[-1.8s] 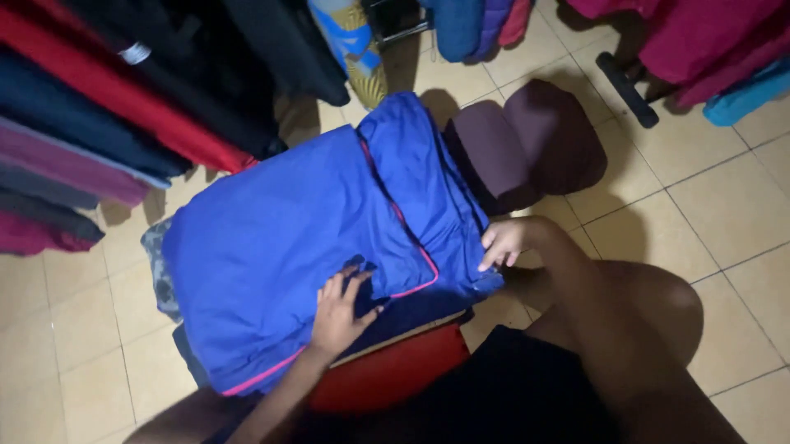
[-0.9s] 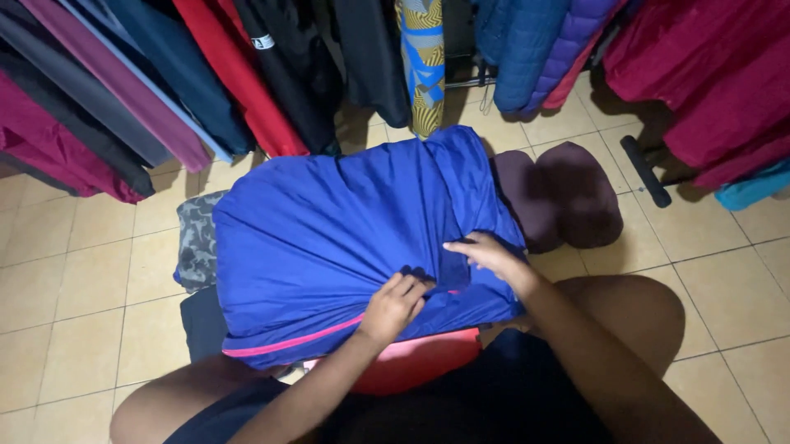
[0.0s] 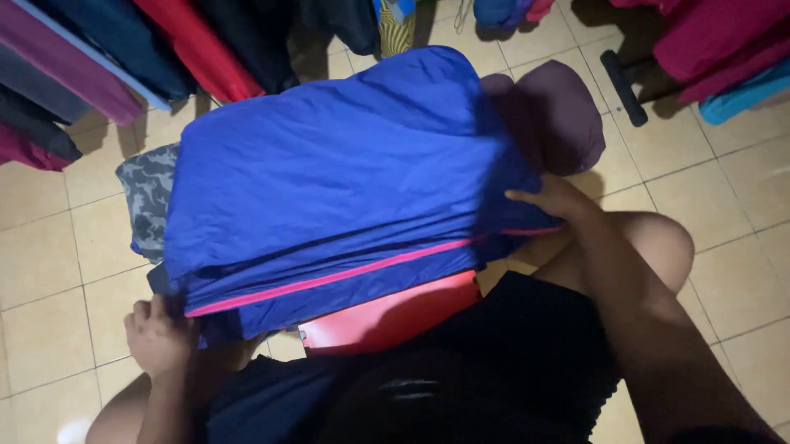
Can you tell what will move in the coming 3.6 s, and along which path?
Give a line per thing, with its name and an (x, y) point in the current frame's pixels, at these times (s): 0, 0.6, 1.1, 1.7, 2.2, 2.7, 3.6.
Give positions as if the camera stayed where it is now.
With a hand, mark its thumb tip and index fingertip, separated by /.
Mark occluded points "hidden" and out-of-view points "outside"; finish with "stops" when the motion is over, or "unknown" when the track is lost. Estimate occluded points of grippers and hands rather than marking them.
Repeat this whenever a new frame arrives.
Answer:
blue jacket with pink zipper: (346, 195) (341, 197) (341, 189) (345, 205) (334, 210) (336, 197) (321, 145)
left hand: (187, 314)/(168, 307) (189, 312)/(153, 310) (147, 322)/(137, 327) (174, 319)/(162, 311) (136, 340)/(123, 327) (149, 312)/(156, 316) (108, 272)/(89, 270)
right hand: (505, 195)/(514, 182) (517, 196)/(516, 190) (518, 160)/(531, 175) (511, 194)/(515, 191) (521, 212)/(515, 206) (502, 211)/(511, 200) (551, 137)/(543, 134)

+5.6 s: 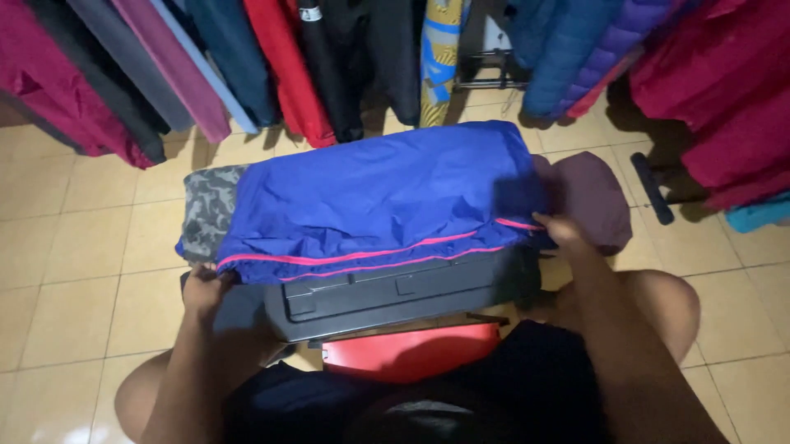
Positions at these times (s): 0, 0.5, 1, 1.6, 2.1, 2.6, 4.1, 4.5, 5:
blue jacket with pink zipper: (385, 203) (385, 206) (395, 202) (388, 206) (392, 202) (398, 207) (396, 215) (393, 213) (393, 196)
left hand: (230, 273)/(217, 267) (207, 282)/(199, 278) (246, 282)/(240, 260) (236, 281)/(220, 270) (235, 270)/(231, 275) (238, 274)/(235, 256) (360, 289)/(374, 260) (286, 274)/(297, 255) (208, 255)/(216, 249)
right hand: (531, 211)/(546, 219) (557, 231)/(570, 232) (531, 226)/(552, 222) (546, 253)/(552, 240) (525, 228)/(542, 222) (537, 209)/(543, 205) (481, 257)/(447, 236) (536, 239)/(521, 216) (572, 210)/(562, 192)

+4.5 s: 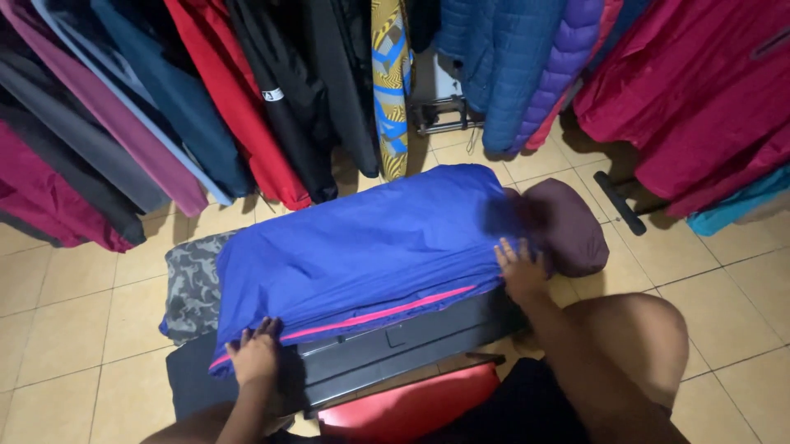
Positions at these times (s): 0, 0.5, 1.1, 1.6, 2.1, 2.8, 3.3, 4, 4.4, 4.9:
left hand: (270, 340)/(279, 317) (186, 333)/(194, 325) (220, 388)/(215, 387) (181, 395)/(189, 392) (211, 322)/(207, 326) (211, 329)/(208, 343) (205, 355)/(198, 361) (339, 327)/(335, 302) (299, 326)/(276, 306) (236, 322)/(228, 351)
right hand: (512, 268)/(495, 247) (539, 236)/(527, 220) (549, 271)/(540, 276) (560, 271)/(547, 264) (515, 224)/(522, 219) (524, 236)/(538, 235) (531, 242)/(548, 243) (395, 314)/(395, 287) (464, 274)/(463, 247) (513, 235)/(536, 251)

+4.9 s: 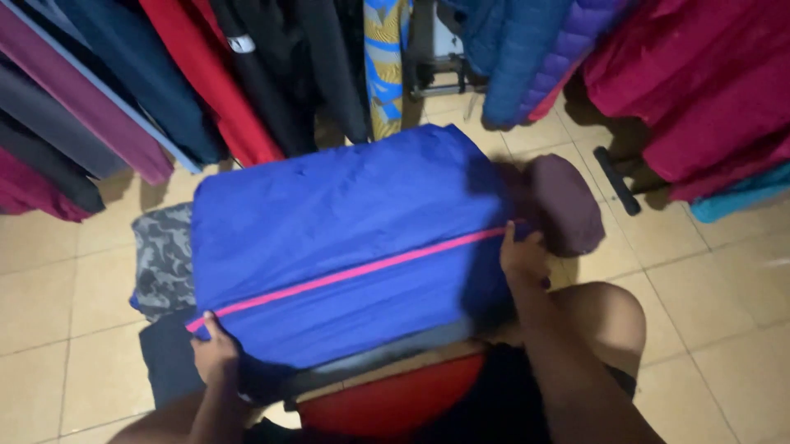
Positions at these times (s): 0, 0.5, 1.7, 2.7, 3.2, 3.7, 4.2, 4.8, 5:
blue jacket with pink zipper: (358, 253) (361, 242) (358, 241) (364, 258) (360, 262) (361, 257) (374, 276) (370, 272) (365, 272)
left hand: (204, 311)/(197, 340) (205, 305)/(202, 333) (198, 310)/(196, 336) (223, 323)/(208, 344) (205, 321)/(158, 341) (197, 325)/(193, 339) (208, 354)/(174, 356) (247, 248)/(234, 204) (222, 238)/(208, 204)
right hand: (512, 221)/(534, 239) (511, 219)/(532, 237) (513, 222)/(536, 234) (501, 257)/(520, 243) (496, 247)/(534, 210) (518, 234)/(538, 234) (529, 249)/(554, 235) (412, 211)/(397, 190) (434, 153)/(416, 132)

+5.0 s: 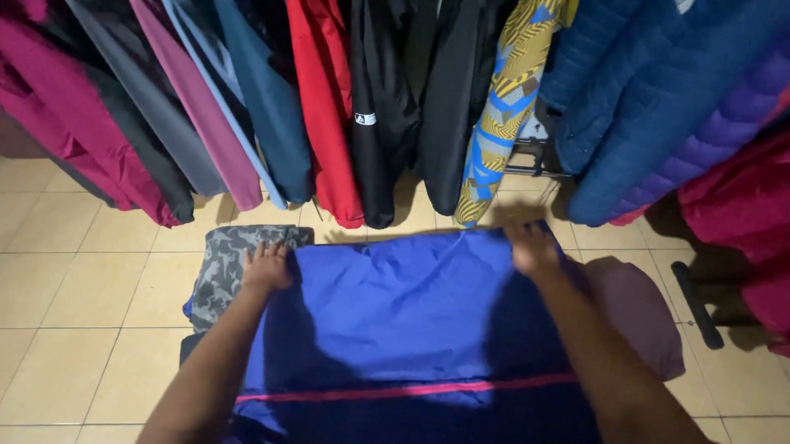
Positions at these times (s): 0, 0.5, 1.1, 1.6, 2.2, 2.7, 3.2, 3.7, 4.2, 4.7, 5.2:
blue jacket with pink zipper: (420, 352) (431, 347) (418, 349) (410, 342) (418, 334) (425, 346) (416, 372) (429, 375) (430, 366) (437, 371) (420, 368)
left hand: (292, 281)/(288, 245) (299, 298)/(298, 268) (247, 266)/(245, 269) (247, 268)/(246, 255) (241, 254)/(230, 246) (197, 296)/(208, 270) (178, 387)/(203, 351) (208, 390)/(211, 351) (226, 361)/(217, 361) (260, 351)/(276, 323) (235, 341)/(246, 332)
right hand: (515, 247)/(500, 223) (536, 251)/(539, 232) (578, 288)/(577, 273) (538, 256)/(533, 236) (559, 247)/(560, 238) (612, 282)/(603, 265) (612, 375)/(589, 349) (609, 341)/(613, 323) (590, 363)/(599, 335) (592, 339)/(575, 319) (580, 331)/(564, 321)

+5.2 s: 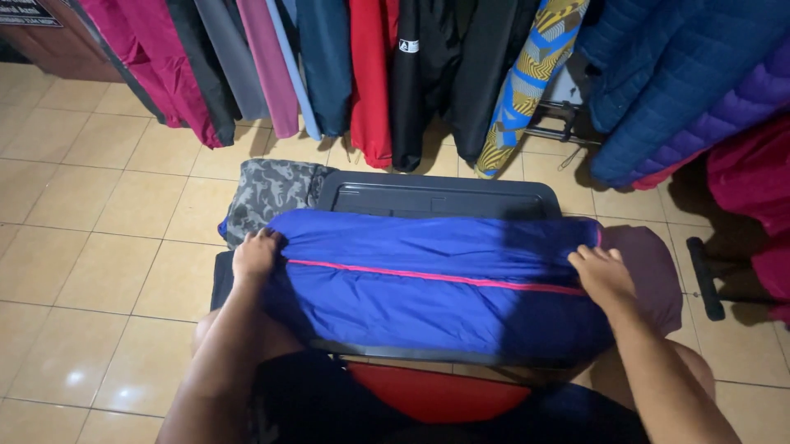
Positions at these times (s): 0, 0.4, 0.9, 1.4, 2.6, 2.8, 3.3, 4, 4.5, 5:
left hand: (271, 242)/(280, 238) (269, 254)/(276, 246) (428, 267)/(435, 242) (580, 292)/(581, 266) (397, 260)/(394, 235) (359, 268)/(356, 238) (307, 255)/(308, 241) (300, 256)/(300, 253) (305, 247)/(282, 243) (354, 273)/(354, 251)
right hand: (584, 267)/(571, 258) (578, 277)/(583, 259) (577, 272)/(572, 265) (591, 228)/(607, 221) (562, 264)/(566, 238) (530, 291)/(531, 258) (526, 287)/(524, 262) (550, 280)/(539, 251) (537, 289)/(548, 273) (540, 280)/(547, 276)

